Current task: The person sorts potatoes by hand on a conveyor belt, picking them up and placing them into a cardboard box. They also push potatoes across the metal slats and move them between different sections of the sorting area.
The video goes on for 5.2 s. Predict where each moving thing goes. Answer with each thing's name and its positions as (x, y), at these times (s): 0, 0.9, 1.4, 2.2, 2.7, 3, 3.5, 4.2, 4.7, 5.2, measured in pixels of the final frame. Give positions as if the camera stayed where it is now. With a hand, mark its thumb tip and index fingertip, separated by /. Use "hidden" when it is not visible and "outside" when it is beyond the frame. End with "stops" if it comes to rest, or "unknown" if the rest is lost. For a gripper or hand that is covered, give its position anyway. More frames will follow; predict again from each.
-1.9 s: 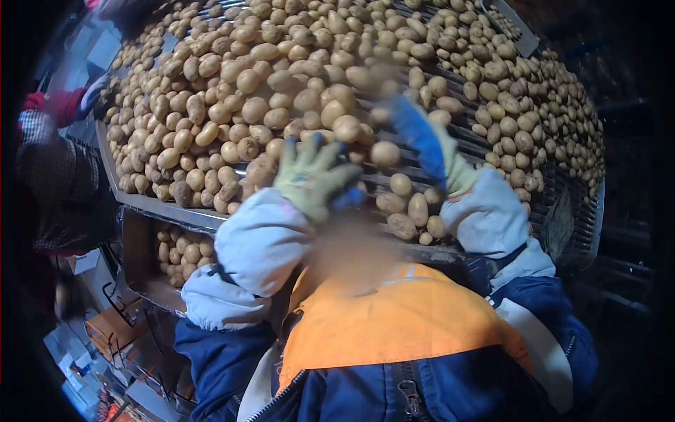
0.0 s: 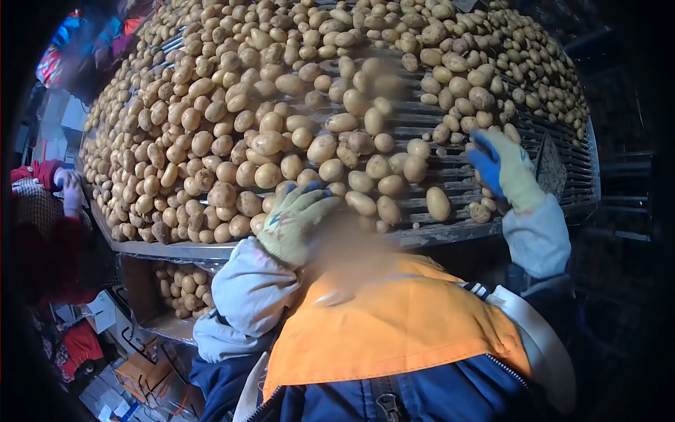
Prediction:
pile of loose potatoes: (285, 148) (224, 163) (203, 163) (137, 121) (126, 108) (148, 101) (217, 101) (221, 115) (193, 106) (148, 106)
left hand: (328, 234)/(340, 204) (197, 247)/(212, 229) (252, 230)/(206, 205) (180, 182)/(155, 153) (150, 141)/(132, 126) (153, 141)/(135, 123) (328, 205)/(344, 163) (277, 201)/(248, 164) (217, 182)/(203, 146) (158, 135)/(143, 108)
right hand: (472, 150)/(473, 138) (343, 152)/(335, 118) (292, 192)/(260, 179) (201, 136)/(202, 132) (158, 109)/(143, 102) (239, 105)/(217, 66) (365, 175)/(338, 137) (352, 173)/(352, 116) (237, 135)/(210, 115) (160, 113)/(143, 97)

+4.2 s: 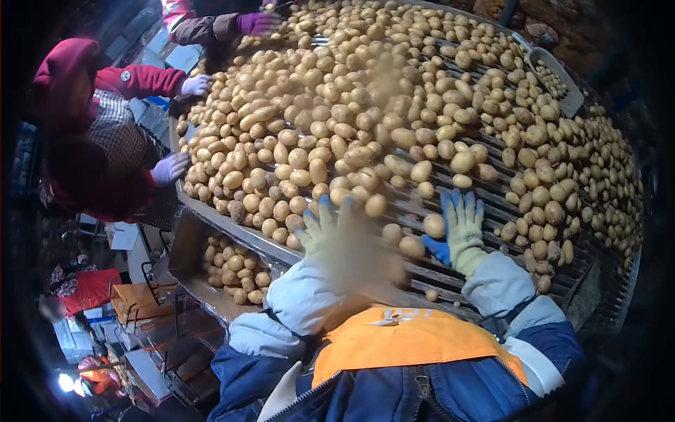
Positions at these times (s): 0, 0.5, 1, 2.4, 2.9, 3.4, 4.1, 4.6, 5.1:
pile of loose potatoes: (337, 142) (314, 120) (270, 97) (302, 101) (304, 112) (305, 104) (311, 85) (308, 83) (296, 93)
left hand: (357, 238)/(348, 198) (309, 196)/(310, 160) (269, 128)/(263, 96) (280, 172)/(282, 156) (358, 204)/(354, 166) (319, 186)/(317, 175) (336, 122)/(342, 108) (351, 126)/(357, 113) (352, 174)/(359, 160)
right hand: (426, 239)/(447, 192) (345, 166)/(328, 138) (277, 108)/(266, 86) (320, 196)/(312, 173) (524, 146)/(527, 144) (417, 103)/(424, 88) (418, 106)/(414, 96) (410, 111)/(414, 104) (366, 114)/(361, 107)

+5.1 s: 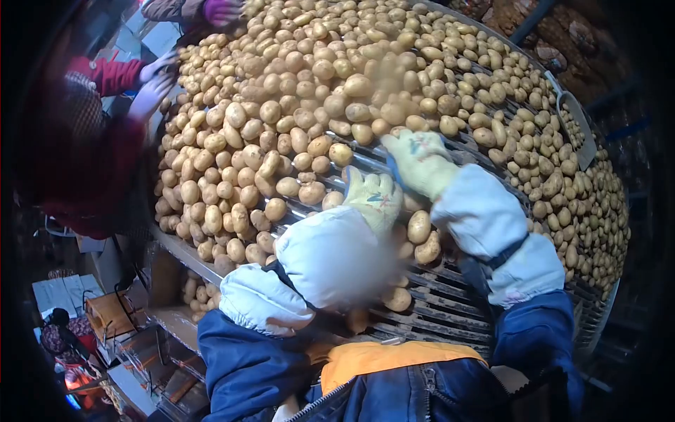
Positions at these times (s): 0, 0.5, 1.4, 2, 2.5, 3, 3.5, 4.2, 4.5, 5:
pile of loose potatoes: (306, 111) (306, 111) (296, 166) (279, 163) (279, 163) (279, 163) (279, 163) (293, 155) (298, 150) (299, 185)
handful of potatoes: hidden hidden (289, 316) (268, 355) (239, 377) (177, 365) (138, 351) hidden hidden hidden
left hand: (380, 237)/(387, 218) (356, 242)/(362, 230) (292, 307)/(289, 280) (245, 325)/(274, 331) (213, 358)/(233, 355) (190, 400)/(199, 394) (128, 359)/(131, 347) (281, 260)/(267, 229) (245, 217)/(232, 185) (275, 286)/(251, 263)
right hand: (396, 154)/(389, 142) (397, 151)/(399, 145) (375, 151)/(365, 118) (358, 288)/(350, 269) (322, 305)/(305, 257) (149, 380)/(127, 350) (203, 354)/(183, 325) (326, 248)/(335, 219) (417, 276)/(420, 259) (400, 283)/(403, 255)

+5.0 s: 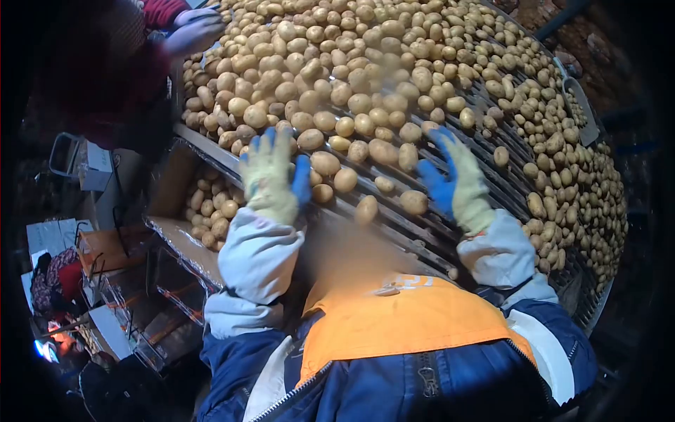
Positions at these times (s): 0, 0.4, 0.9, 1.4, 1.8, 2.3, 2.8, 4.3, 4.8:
pile of loose potatoes: (332, 95) (315, 91) stops
small oval yellow potato: hidden hidden hidden hidden hidden hidden hidden (244, 238) (222, 355)
left hand: (302, 160)/(285, 130) (297, 211)/(288, 195) (295, 224)/(287, 206) (291, 237)/(287, 221) (282, 225)/(278, 208) (277, 210)/(277, 194) (229, 122)/(221, 104) (212, 238)/(241, 213) (214, 346)/(205, 334)
right hand: (425, 163)/(430, 129) (401, 195)/(401, 183) (384, 160)/(379, 140) (337, 171)/(324, 145) (306, 174)/(298, 146) (276, 141)/(260, 129) (314, 150)/(303, 136) (237, 167)/(230, 152) (308, 148)/(298, 126)

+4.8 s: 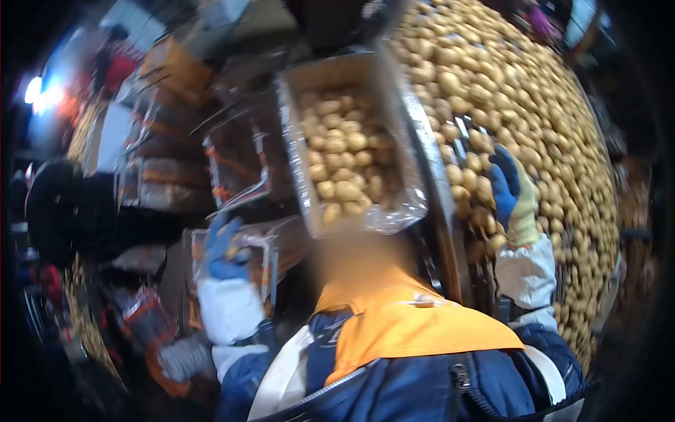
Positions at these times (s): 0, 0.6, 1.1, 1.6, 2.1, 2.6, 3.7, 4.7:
pile of loose potatoes: (490, 116) (496, 140) (492, 116) (490, 109) (478, 115) (476, 101) (495, 125) (491, 109)
left hand: (236, 239)/(234, 219) (472, 258)/(488, 228) (476, 163)/(475, 136) (468, 174)/(473, 148) (469, 180)/(475, 153) (478, 178)/(480, 157) (481, 175)/(489, 140) (472, 246)/(483, 232)
right hand: (493, 170)/(497, 150) (483, 245)/(505, 216) (486, 149)/(494, 123) (563, 221)/(570, 224) (531, 140)/(540, 131) (491, 136)/(496, 121) (516, 213)/(540, 188) (491, 152)/(492, 138)

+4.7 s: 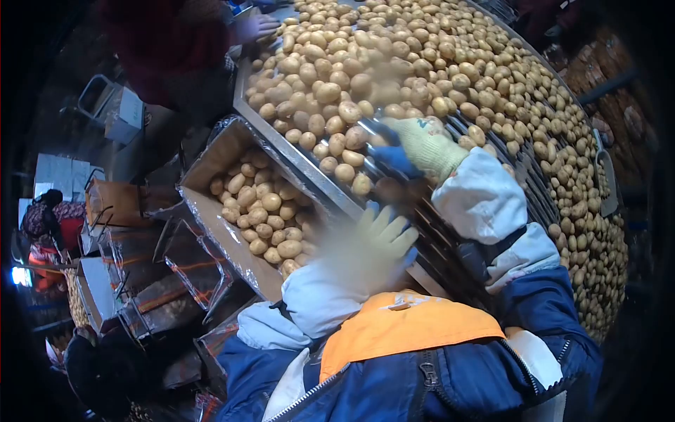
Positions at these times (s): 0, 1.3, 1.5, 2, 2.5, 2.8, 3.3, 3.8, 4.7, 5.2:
pile of loose potatoes: (369, 95) (439, 83) (437, 82) (470, 100) (428, 109) (398, 109) (386, 116) (380, 117) stops
pair of yellow potatoes: hidden hidden hidden hidden hidden hidden hidden hidden (450, 218) (190, 267)
left hand: (406, 253)/(412, 232) (474, 203)/(481, 186) (485, 221)/(495, 206) (489, 214)/(493, 194) (477, 271)/(501, 254) (450, 259)/(476, 240) (413, 198)/(420, 173) (449, 212)/(446, 203) (441, 184)/(461, 200) (162, 265)/(175, 245)
right hand: (374, 154)/(374, 133) (595, 287)/(586, 285) (574, 285)/(570, 289) (561, 309)/(559, 307) (534, 306)/(535, 298) (479, 285)/(487, 275) (506, 229)/(511, 214) (507, 207)/(516, 187) (471, 214)/(472, 179) (436, 200)/(434, 170)

